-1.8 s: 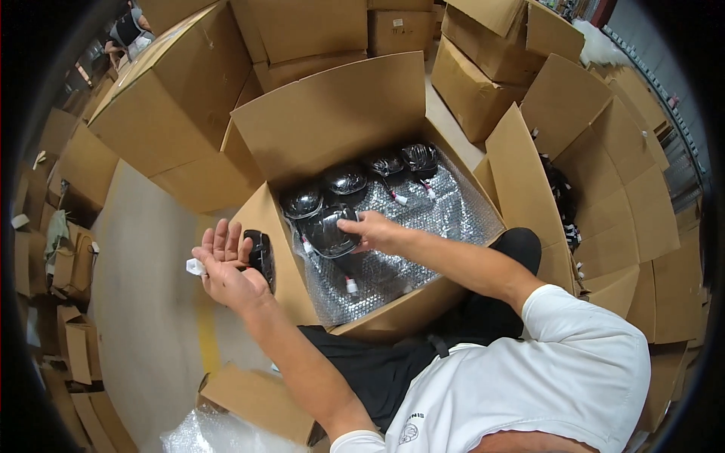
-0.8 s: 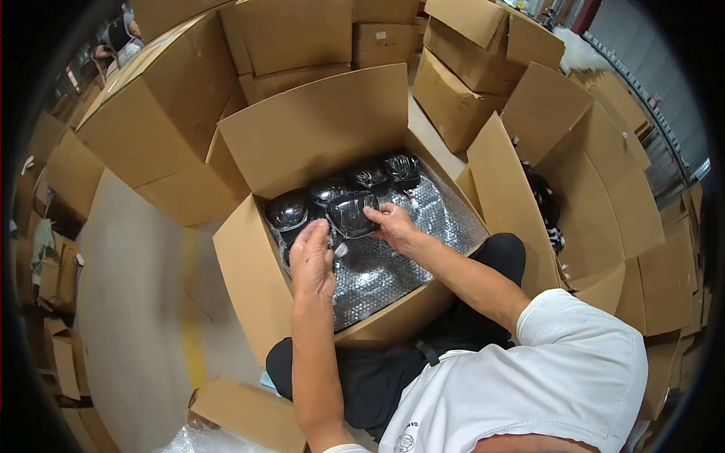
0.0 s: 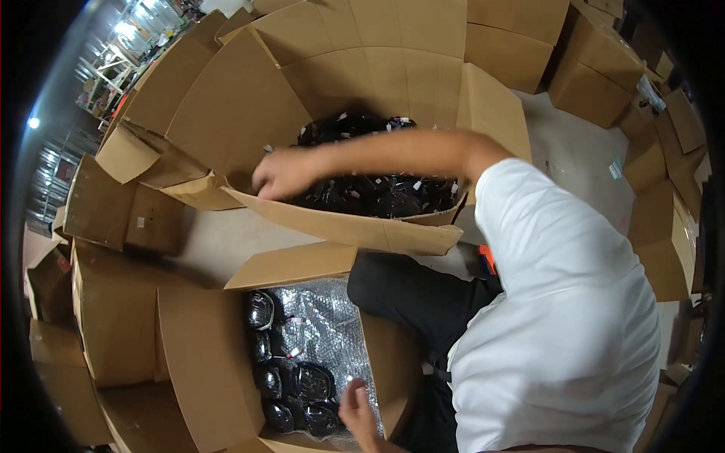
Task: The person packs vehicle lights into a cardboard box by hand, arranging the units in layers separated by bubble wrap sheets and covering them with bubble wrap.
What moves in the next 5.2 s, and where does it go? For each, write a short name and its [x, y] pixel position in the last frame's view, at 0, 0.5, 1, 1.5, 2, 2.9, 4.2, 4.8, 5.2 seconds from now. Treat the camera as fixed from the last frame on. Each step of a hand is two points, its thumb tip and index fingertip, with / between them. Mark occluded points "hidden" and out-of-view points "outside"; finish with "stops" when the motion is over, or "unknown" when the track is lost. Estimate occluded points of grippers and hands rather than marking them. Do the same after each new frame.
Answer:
black plastic-wrapped vehicle light: hidden hidden hidden hidden [299, 128] hidden [295, 363] [306, 347] [306, 347]
black plastic-wrapped vehicle light: hidden hidden hidden hidden hidden [331, 387] outside outside [324, 443]
left hand: [362, 388]/[358, 381] [385, 369]/[374, 372] [386, 371]/[374, 374] [391, 367]/[377, 370] [388, 365]/[374, 368] [330, 391]/[323, 380] outside outside [301, 450]/[290, 437]
right hand: [260, 205]/[265, 193] [355, 175]/[352, 174] [349, 191]/[340, 186] [338, 199]/[328, 203] [314, 129]/[298, 118] [313, 377]/[288, 407] [272, 356]/[280, 361] [290, 329]/[287, 316] [261, 391]/[263, 395]

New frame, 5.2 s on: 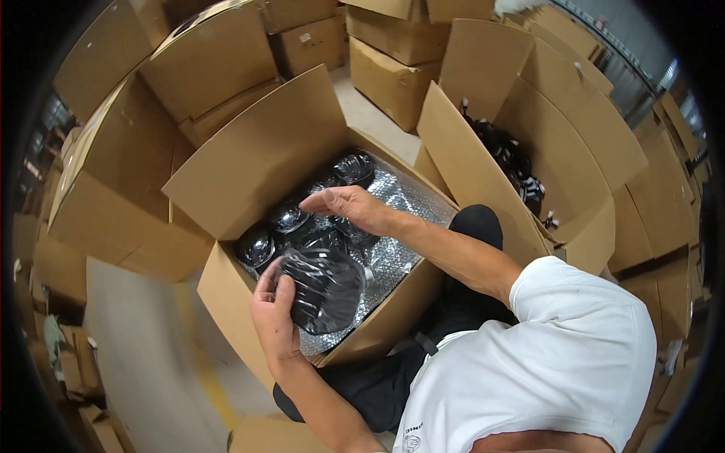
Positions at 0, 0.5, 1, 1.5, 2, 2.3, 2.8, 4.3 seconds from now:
black plastic-wrapped vehicle light: [321, 290] [322, 260] [389, 182] [391, 196] stops
left hand: [287, 275]/[280, 258] [296, 268]/[291, 258] [275, 264]/[277, 257] [299, 266]/[293, 262] [399, 297]/[389, 292] [400, 307]/[384, 299] [387, 314]/[373, 307] [407, 299]/[388, 293]
right hand: [327, 194]/[305, 205] [338, 257]/[320, 251] [385, 185]/[386, 187] [373, 211]/[377, 202] [532, 146]/[538, 148] [529, 184]/[532, 181] [512, 192]/[516, 186] [507, 177]/[509, 176]

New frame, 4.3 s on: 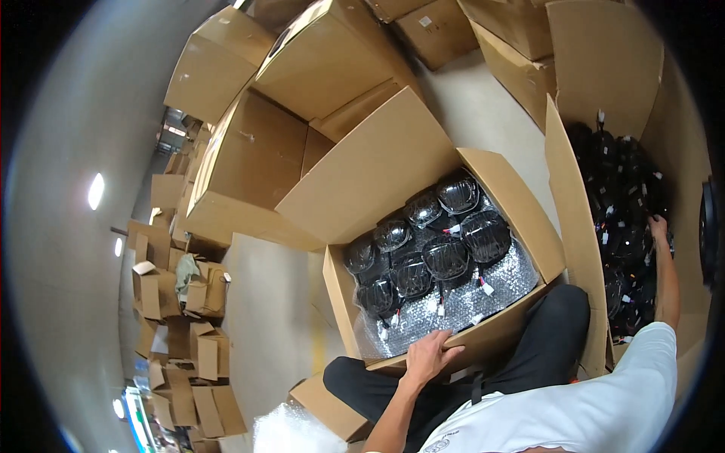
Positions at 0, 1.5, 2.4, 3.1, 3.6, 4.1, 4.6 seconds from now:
black plastic-wrapped vehicle light: hidden [375, 370] [418, 325] [396, 316] [397, 335] [390, 337] [379, 344]
black plastic-wrapped vehicle light: hidden hidden [320, 315] [305, 316] [299, 320] [309, 311] [312, 310]
black plastic-wrapped vehicle light: hidden hidden [289, 353] [270, 356] [266, 357] [275, 352] [278, 353]
left hand: [458, 349]/[446, 336] [393, 303]/[393, 290] [269, 319]/[274, 311] [259, 327]/[263, 317] [256, 329]/[261, 319] [263, 322]/[269, 311] [267, 322]/[273, 311]
right hand: [637, 218]/[639, 217] [351, 319]/[343, 286] [432, 297]/[423, 289] [382, 301]/[397, 291] [395, 310]/[397, 317] [387, 325]/[399, 311] [358, 305]/[358, 323]

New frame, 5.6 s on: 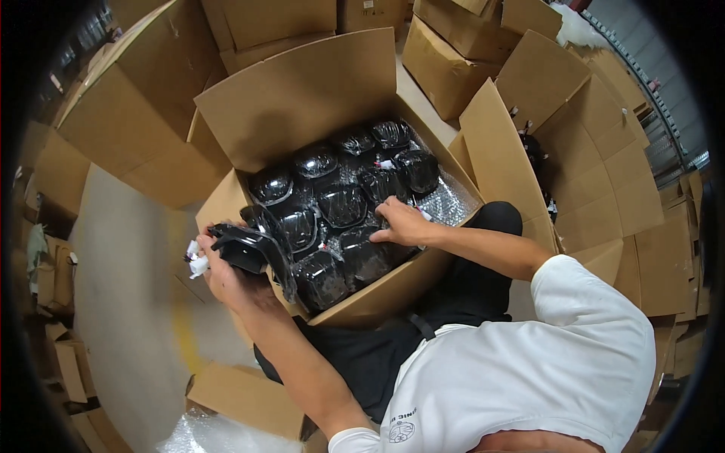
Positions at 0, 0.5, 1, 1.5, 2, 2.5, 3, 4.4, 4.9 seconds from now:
black plastic-wrapped vehicle light: [256, 248] [329, 230] [415, 220] [410, 228] stops
black plastic-wrapped vehicle light: hidden hidden [329, 250] [339, 212] [379, 216] [446, 196] [433, 204] [444, 206] [444, 206]
left hand: [201, 235]/[214, 222] [274, 194]/[296, 200] [267, 193]/[297, 206] [224, 217]/[272, 199] [260, 201]/[309, 182] [430, 226]/[427, 226] [420, 241]/[404, 207] [408, 250]/[389, 219] [238, 449]/[226, 452]
right hand: [373, 240]/[378, 214] [362, 235]/[344, 209] [410, 201]/[411, 213] [394, 221]/[385, 176] [398, 194]/[372, 208] [425, 177]/[432, 179] [441, 224]/[431, 195] [422, 247]/[402, 220] [434, 231]/[409, 206]

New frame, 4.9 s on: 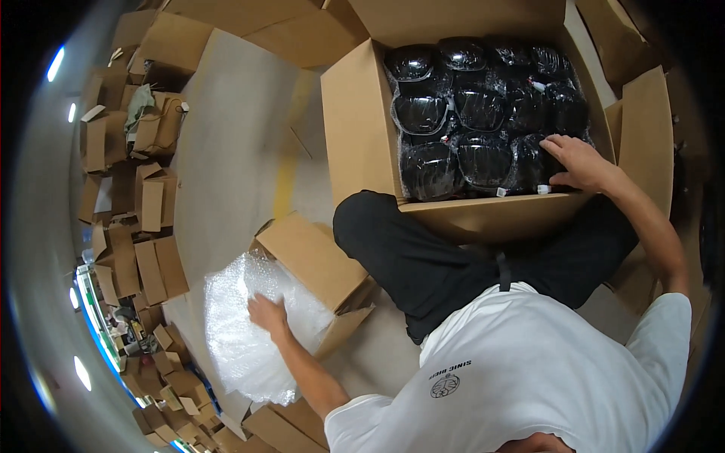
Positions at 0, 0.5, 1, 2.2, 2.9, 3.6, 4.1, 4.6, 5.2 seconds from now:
clear bubble wrap sheet: [263, 326] [257, 324] [231, 275] [505, 128] [529, 148] [496, 113] stops
left hand: [276, 301]/[263, 299] [201, 336]/[198, 335] [143, 392]/[134, 374] [386, 157]/[385, 137] [383, 125]/[378, 122] [419, 169]/[415, 155] [463, 169]/[453, 139] [476, 196]/[487, 166] [551, 205]/[542, 191]
right hand: [557, 182]/[544, 143] [539, 160]/[527, 131] [340, 181]/[325, 184] [513, 10]/[515, 10] [580, 46]/[579, 44] [554, 37]/[555, 39] [549, 42]/[550, 30] [559, 151]/[557, 107] [656, 198]/[659, 200]

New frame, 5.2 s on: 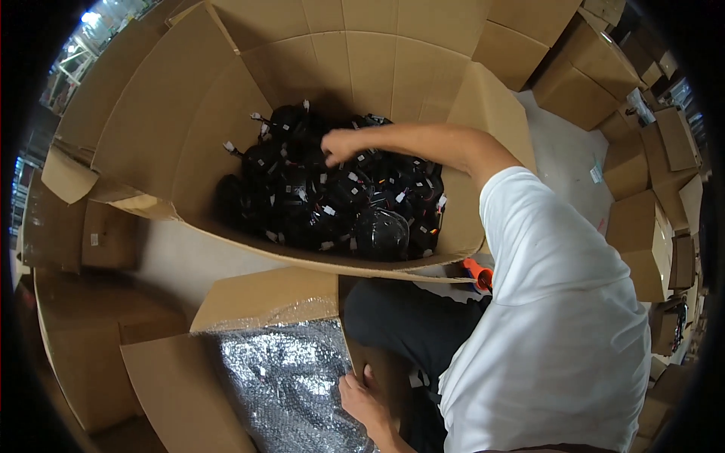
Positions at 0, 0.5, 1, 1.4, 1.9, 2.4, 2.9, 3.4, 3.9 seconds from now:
bunch of black vehicle lights: hidden hidden hidden hidden hidden hidden hidden [327, 122] [272, 307]
left hand: [369, 369]/[358, 377] [369, 368]/[359, 378] [368, 367]/[357, 374] [366, 368]/[354, 374] [368, 364]/[356, 370] [367, 352]/[356, 362] [374, 394]/[363, 389] [326, 418]/[319, 409] [293, 414]/[247, 409]
right hand: [327, 167]/[328, 158] [323, 205]/[318, 204] [344, 228]/[330, 212] [348, 234]/[335, 221] [342, 242]/[337, 231] [345, 222]/[342, 215] [308, 148]/[304, 148] [340, 128]/[341, 119] [262, 306]/[239, 276]

